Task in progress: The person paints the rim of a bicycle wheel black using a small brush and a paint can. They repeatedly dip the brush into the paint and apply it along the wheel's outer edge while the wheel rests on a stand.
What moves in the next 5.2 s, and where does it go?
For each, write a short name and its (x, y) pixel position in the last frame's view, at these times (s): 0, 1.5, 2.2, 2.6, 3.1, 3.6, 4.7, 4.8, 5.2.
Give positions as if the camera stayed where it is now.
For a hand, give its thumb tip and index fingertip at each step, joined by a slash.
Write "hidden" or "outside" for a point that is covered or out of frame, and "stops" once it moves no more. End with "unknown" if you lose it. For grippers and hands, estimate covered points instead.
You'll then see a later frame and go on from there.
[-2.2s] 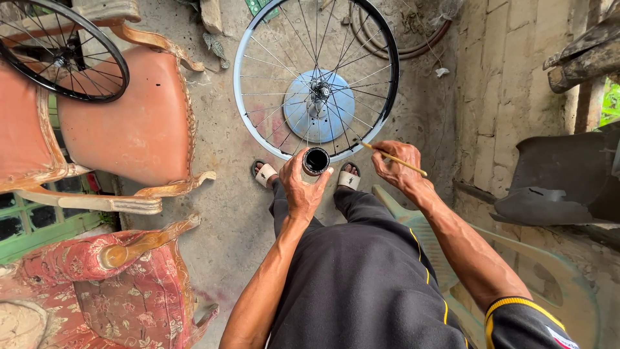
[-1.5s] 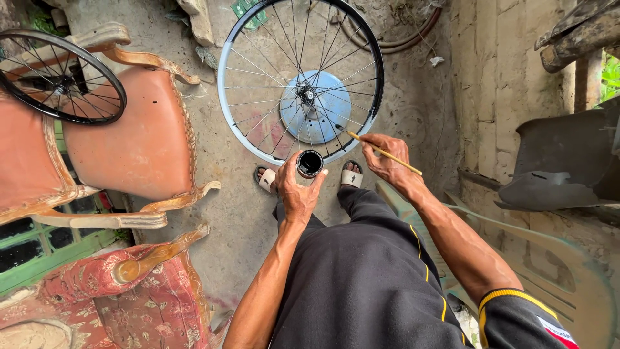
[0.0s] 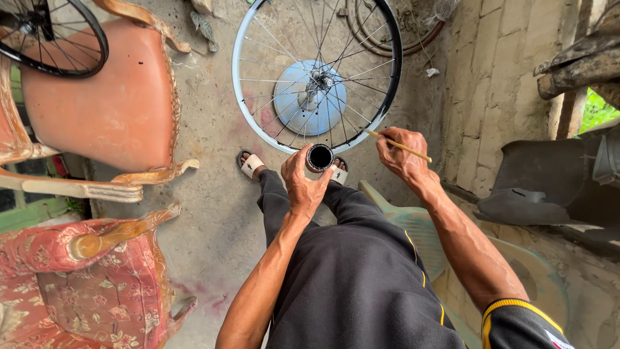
small can of black paint: (319, 159) (340, 180) (320, 173) (318, 180) (318, 181) (321, 183) (321, 181) (322, 182) (325, 187)
thin wooden paintbrush: (397, 144) (413, 199) (447, 174) (408, 173) (412, 176) (409, 174) (427, 164) (423, 166) (422, 161)
left hand: (334, 168)/(312, 145) (351, 190)/(333, 165) (334, 183)/(312, 159) (331, 188)/(308, 166) (332, 190)/(308, 168) (334, 192)/(312, 170) (336, 191)/(312, 168) (337, 192)/(314, 169) (339, 196)/(316, 174)
right hand: (382, 136)/(380, 134) (373, 190)/(375, 183) (419, 165)/(415, 162) (387, 168)/(386, 164) (390, 166)/(390, 161) (386, 168)/(384, 164) (405, 153)/(404, 147) (400, 154)/(398, 148) (401, 150)/(398, 145)

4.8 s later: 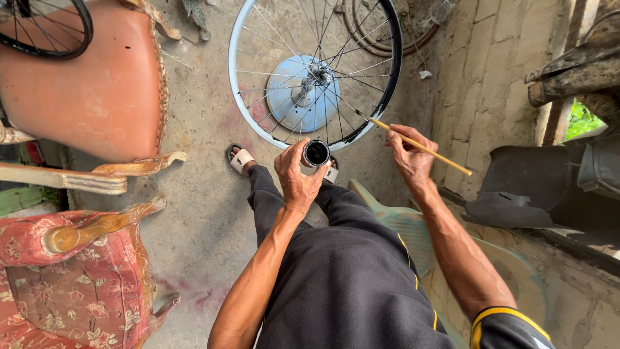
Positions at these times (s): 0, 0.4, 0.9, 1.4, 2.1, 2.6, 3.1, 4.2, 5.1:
small can of black paint: (315, 154) (317, 159) (321, 161) (325, 160) (329, 158) (331, 156) stops
thin wooden paintbrush: (414, 142) (413, 139) (420, 144) (422, 143) (428, 149) (427, 146) (420, 162) (414, 159) (416, 156)
left hand: (329, 165)/(308, 140) (331, 170)/(310, 145) (334, 171)/(313, 147) (337, 171)/(317, 146) (341, 169)/(322, 143) (343, 167)/(325, 141) stops
right hand: (392, 130)/(391, 124) (393, 127)/(391, 123) (400, 132)/(398, 128) (404, 133)/(402, 129) (411, 138)/(409, 135) (410, 137)/(407, 134) (402, 149)/(401, 143) stops

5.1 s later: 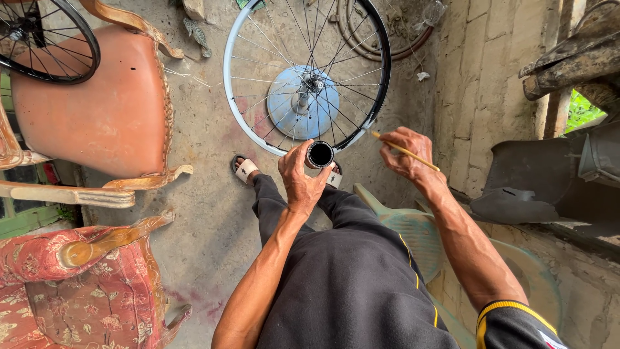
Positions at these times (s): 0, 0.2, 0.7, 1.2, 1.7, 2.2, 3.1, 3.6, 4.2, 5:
thin wooden paintbrush: (401, 149) (400, 146) (420, 147) (408, 171) (430, 162) (422, 153) (404, 164) (407, 166) (404, 165) (388, 157)
left hand: (332, 166)/(311, 141) (332, 166)/(311, 141) (334, 165)/(312, 139) (342, 163)/(322, 135) (342, 162)/(323, 134) (333, 159)/(314, 133) (335, 162)/(315, 136) (335, 162)/(316, 138) (336, 164)/(315, 139) (332, 161)/(311, 136)
right hand: (386, 144)/(382, 138) (386, 139)/(383, 132) (397, 133)/(393, 129) (369, 156)/(368, 151) (389, 152)/(386, 148) (400, 143)/(398, 138) (390, 151)/(389, 143) (392, 152)/(392, 146) (389, 152)/(389, 146) (375, 147)/(371, 142)

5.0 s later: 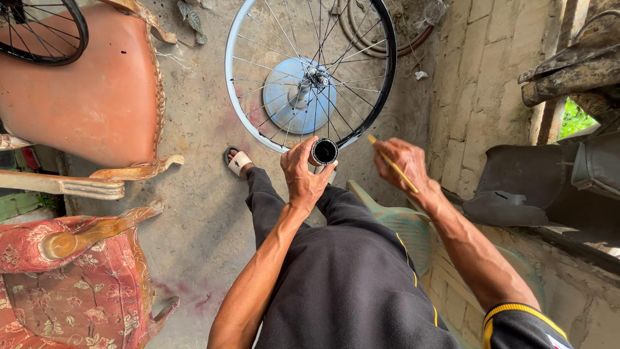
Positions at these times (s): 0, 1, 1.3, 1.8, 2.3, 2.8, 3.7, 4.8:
small can of black paint: (324, 152) (324, 154) (311, 153) (241, 126) (223, 122) (224, 119) (223, 122) (222, 124)
thin wooden paintbrush: (391, 163) (386, 177) (392, 180) (352, 186) (337, 192) (340, 194) (348, 187) (337, 195)
left hand: (336, 164)/(316, 138) (336, 166)/(316, 141) (325, 164)/(306, 140) (257, 138)/(236, 109) (236, 137)/(221, 104) (239, 135)/(222, 101) (240, 139)/(222, 110) (239, 142)/(222, 112)
right hand: (379, 152)/(375, 146) (373, 169)/(372, 162) (379, 167)/(382, 160) (343, 165)/(348, 161) (329, 172)/(333, 168) (332, 174)/(336, 170) (341, 169)/(345, 163) (329, 179)/(333, 173)

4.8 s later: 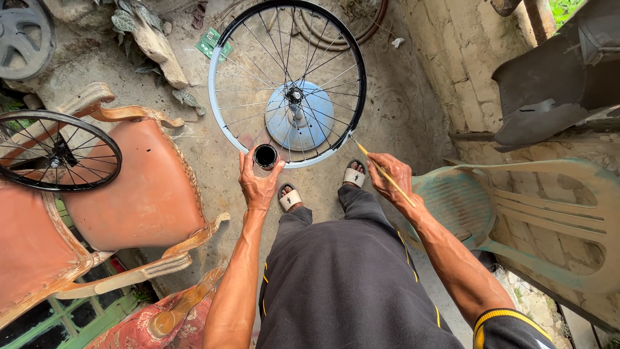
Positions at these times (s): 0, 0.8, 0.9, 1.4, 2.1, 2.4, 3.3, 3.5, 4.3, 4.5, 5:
small can of black paint: (264, 157) (263, 156) (263, 156) (264, 156) (300, 163) (302, 166) (268, 177) (259, 178) stops
thin wooden paintbrush: (383, 172) (383, 165) (388, 166) (379, 172) (355, 176) (352, 179) (375, 197) (376, 195) (363, 185) (365, 183) (371, 180)
left hand: (284, 165)/(261, 148) (282, 164)/(259, 147) (282, 164)/(259, 147) (282, 164)/(260, 147) (311, 175)/(294, 150) (313, 178)/(296, 153) (282, 187)/(260, 166) (274, 185)/(251, 166) stops
right hand: (369, 161)/(370, 155) (371, 156)/(373, 148) (373, 153)/(374, 146) (367, 163)/(366, 155) (323, 168)/(323, 163) (320, 172)/(321, 167) (357, 186)/(352, 180) (357, 185)/(354, 179) (345, 178)/(342, 174) (347, 177)/(344, 173) (353, 174)/(350, 170)

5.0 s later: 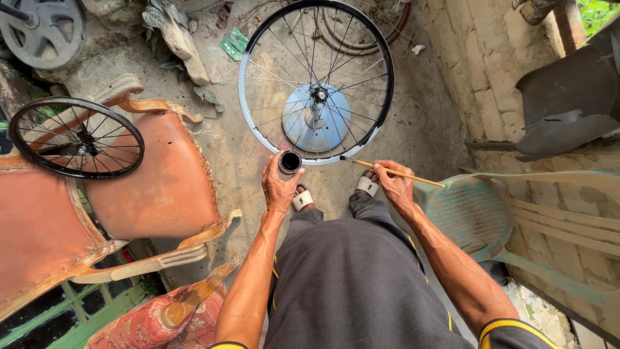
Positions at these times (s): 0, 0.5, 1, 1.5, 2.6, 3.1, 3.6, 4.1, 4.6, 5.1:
small can of black paint: (289, 164) (303, 172) stops
thin wooden paintbrush: (393, 173) (395, 171) (394, 171) (408, 166) (394, 153) (397, 152) (392, 158) (381, 162) (377, 150) (379, 162)
left hand: (303, 172)/(283, 153) (315, 182)/(298, 160) stops
right hand: (377, 165)/(373, 162) (377, 164)/(375, 161) (376, 164)/(373, 160) (389, 157)/(387, 154) (373, 145)/(374, 147) (377, 144)/(378, 145) (373, 151)/(373, 150) (362, 156)/(363, 156) (358, 147)/(359, 151) (359, 158)/(359, 159)

